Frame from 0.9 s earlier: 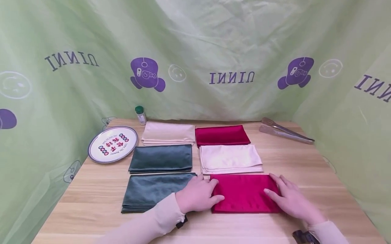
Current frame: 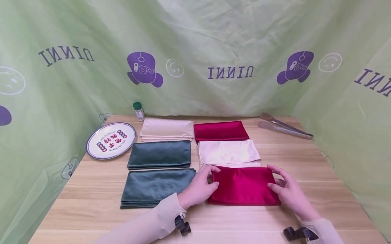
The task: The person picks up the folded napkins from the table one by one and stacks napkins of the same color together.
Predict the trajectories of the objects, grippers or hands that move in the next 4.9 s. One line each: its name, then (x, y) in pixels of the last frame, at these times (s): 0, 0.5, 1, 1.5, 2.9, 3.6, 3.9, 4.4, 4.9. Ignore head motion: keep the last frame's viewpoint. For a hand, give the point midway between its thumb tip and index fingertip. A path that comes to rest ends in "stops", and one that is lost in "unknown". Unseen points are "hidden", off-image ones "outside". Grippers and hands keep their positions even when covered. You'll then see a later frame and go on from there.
folded red satin napkin: (243, 185) (241, 174) (228, 144) (218, 127) stops
left hand: (220, 178) (213, 164) (200, 137) (192, 124) (187, 131) (147, 156) (133, 169) (135, 178) (134, 175)
right hand: (269, 176) (267, 164) (254, 136) (241, 117) (246, 124) (202, 167) (194, 186) (187, 188) (185, 181)

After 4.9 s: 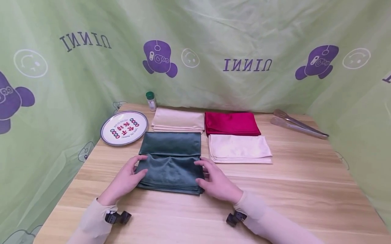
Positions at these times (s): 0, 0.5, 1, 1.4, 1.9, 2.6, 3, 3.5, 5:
folded dark green satin napkin: (170, 173) (170, 169) (170, 146) (171, 141) stops
folded pale pink satin napkin: (239, 148) (239, 148) (239, 148) (239, 148) (239, 148) (239, 148) (239, 148) (242, 146) (199, 123)
left hand: (146, 163) (143, 159) (143, 140) (144, 134) (147, 136) (205, 142) (217, 144) (219, 146) (180, 120)
right hand: (196, 172) (199, 164) (199, 142) (198, 138) (200, 137) (236, 133) (267, 139) (260, 145) (229, 121)

